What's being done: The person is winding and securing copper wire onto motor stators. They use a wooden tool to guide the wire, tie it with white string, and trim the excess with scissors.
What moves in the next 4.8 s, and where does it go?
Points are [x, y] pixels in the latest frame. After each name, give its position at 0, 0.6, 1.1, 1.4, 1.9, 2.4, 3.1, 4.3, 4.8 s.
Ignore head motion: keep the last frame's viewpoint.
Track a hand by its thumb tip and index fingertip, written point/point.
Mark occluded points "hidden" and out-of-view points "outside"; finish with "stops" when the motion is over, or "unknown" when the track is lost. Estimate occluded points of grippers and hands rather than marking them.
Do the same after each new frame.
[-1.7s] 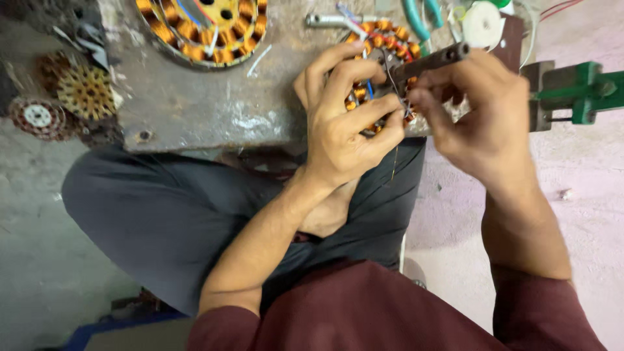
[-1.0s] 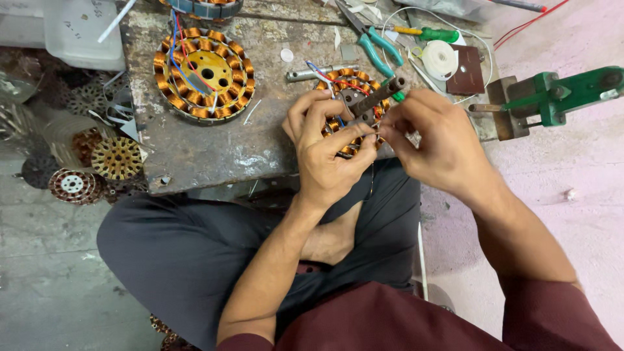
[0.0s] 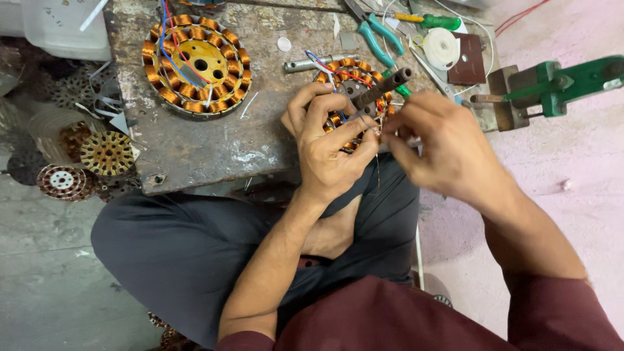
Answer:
copper-wound stator with steel shaft: [353, 103] [353, 106] [354, 106] [355, 106] [354, 105] [354, 106] [356, 107] [363, 108] [361, 122]
blue-handled scissors: [434, 76] [434, 76] [434, 76] [434, 76] [434, 76] [434, 76] [434, 76] [456, 121] [427, 227]
right hand: [392, 140]/[392, 130] [384, 125]/[391, 119] [387, 135]/[390, 127] [388, 122]/[393, 117] [387, 136]/[392, 131] [384, 120]/[394, 112] [391, 142]/[396, 133] [454, 149]/[463, 140] [461, 252]/[412, 267]

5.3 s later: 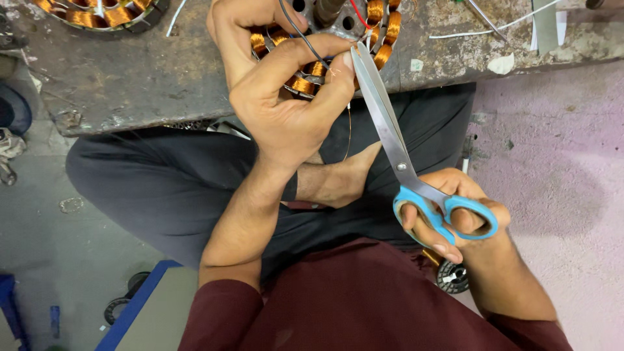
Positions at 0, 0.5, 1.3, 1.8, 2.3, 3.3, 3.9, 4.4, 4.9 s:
copper-wound stator with steel shaft: [327, 27] [325, 23] [314, 12] [320, 12] [325, 15] [323, 13] [329, 6] [333, 8] [334, 9]
blue-handled scissors: [408, 177] [486, 134] [511, 6] stops
left hand: [353, 63]/[343, 43] [351, 59]/[334, 49] [307, 63]/[306, 46] [348, 82]/[348, 62] [349, 78]/[347, 65] [322, 67]/[310, 53] [360, 84]/[365, 64] [371, 94]/[377, 73] [357, 89]/[360, 71]
right hand: [476, 221]/[410, 221] [502, 188]/[463, 165] [365, 118]/[346, 112] [408, 92]/[420, 94] [374, 255]/[358, 250] [467, 43]/[451, 27] [413, 77]/[384, 67] [394, 72]/[392, 81] [401, 60]/[395, 60]

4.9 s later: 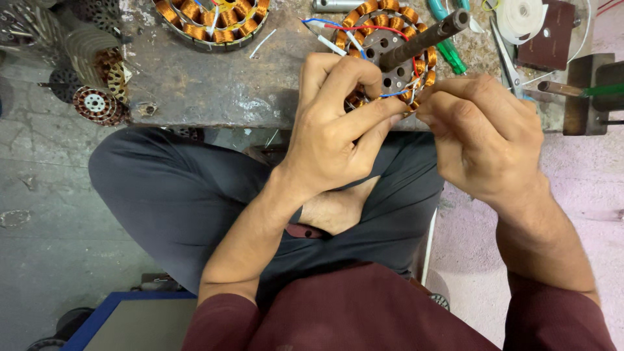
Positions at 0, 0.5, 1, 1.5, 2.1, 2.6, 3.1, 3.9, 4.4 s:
copper-wound stator with steel shaft: [385, 59] [384, 56] [387, 59] [381, 60] [380, 63] [375, 64] [373, 61] [374, 62] [378, 59]
right hand: [428, 101]/[431, 98] [421, 102]/[430, 100] [426, 99]/[431, 98] [422, 100]/[433, 100] [425, 100]/[425, 93] [422, 127]/[408, 111] [438, 119]/[413, 110] [410, 133]/[415, 128] [417, 135]/[422, 128]

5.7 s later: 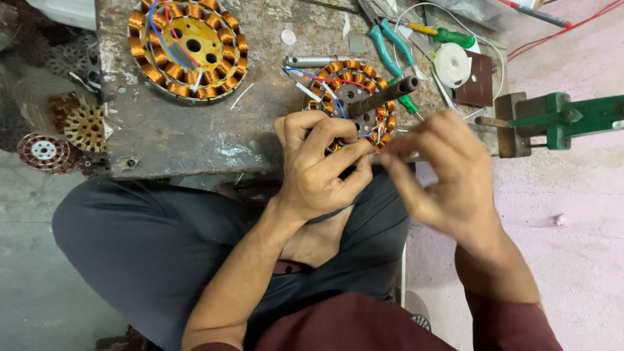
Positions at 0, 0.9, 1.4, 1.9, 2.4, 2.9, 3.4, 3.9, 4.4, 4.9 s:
copper-wound stator with steel shaft: [353, 107] [351, 107] [343, 106] [344, 107] [347, 109] [349, 108] [353, 108] [354, 113] [366, 112] [389, 110]
blue-handled scissors: [444, 94] [444, 94] [444, 94] [444, 94] [444, 94] [444, 94] [444, 94] [453, 116] [458, 126] [477, 210]
left hand: [364, 156]/[369, 149] [370, 157]/[371, 150] [370, 154]/[368, 147] [369, 154]/[368, 147] [372, 153]/[373, 147] [373, 152]/[373, 147] [373, 155]/[374, 148] [374, 158]/[376, 152] [372, 155]/[377, 149] [378, 150]/[383, 142]
right hand: [388, 158]/[393, 151] [390, 157]/[398, 153] [388, 164]/[393, 159] [386, 154]/[395, 153] [391, 142]/[399, 139] [386, 155]/[393, 153] [389, 164]/[396, 160] [397, 141]/[406, 135] [461, 159]/[474, 139] [493, 240]/[447, 233]

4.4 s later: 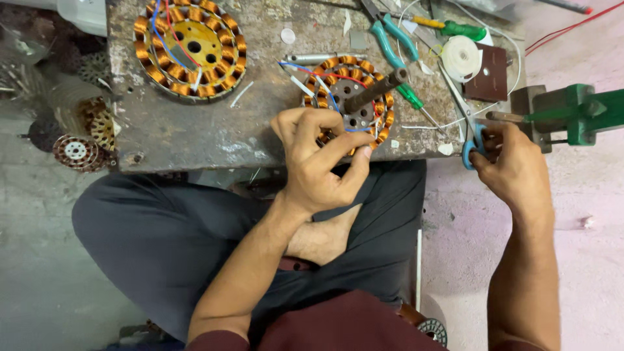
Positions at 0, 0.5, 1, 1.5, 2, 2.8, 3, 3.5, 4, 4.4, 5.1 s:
copper-wound stator with steel shaft: [348, 103] [373, 101] [380, 102] [376, 104] [384, 107] [399, 116] [399, 116] [399, 116] [385, 115] [386, 14] [352, 2]
blue-handled scissors: [470, 121] [488, 208] [415, 227] [412, 227] [445, 217] [475, 147] stops
left hand: [365, 148]/[368, 142] [374, 144]/[376, 136] [376, 142]/[381, 133] [375, 145]/[379, 136] [376, 147]/[379, 136] [317, 199]/[292, 168] [301, 217]/[284, 190] [297, 144]/[277, 125] [339, 215]/[334, 201] [335, 213]/[333, 203] [311, 203]/[310, 185]
right hand: [475, 156]/[489, 135] [505, 241]/[456, 233] [461, 260]/[407, 270] [460, 257]/[412, 272] [459, 256]/[421, 241] [490, 229]/[527, 204] outside outside [390, 103]/[407, 103] outside [402, 224]/[402, 219]

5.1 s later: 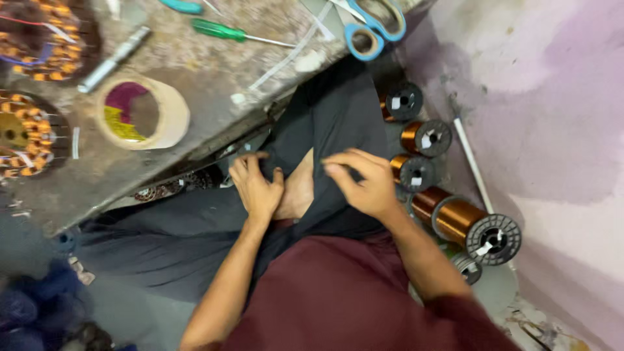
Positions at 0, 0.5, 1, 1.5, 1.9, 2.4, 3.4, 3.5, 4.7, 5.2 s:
left hand: [275, 172]/[263, 157] [273, 174]/[260, 142] [270, 174]/[257, 139] [254, 169]/[236, 132] [253, 163]/[234, 128] [250, 164]/[231, 130] [245, 161]/[227, 126] [245, 159]/[227, 125] [242, 160]/[225, 119] [238, 158]/[220, 121]
right hand: [330, 167]/[330, 161] [372, 144]/[371, 144] [427, 58]/[428, 54] outside outside outside outside outside outside outside

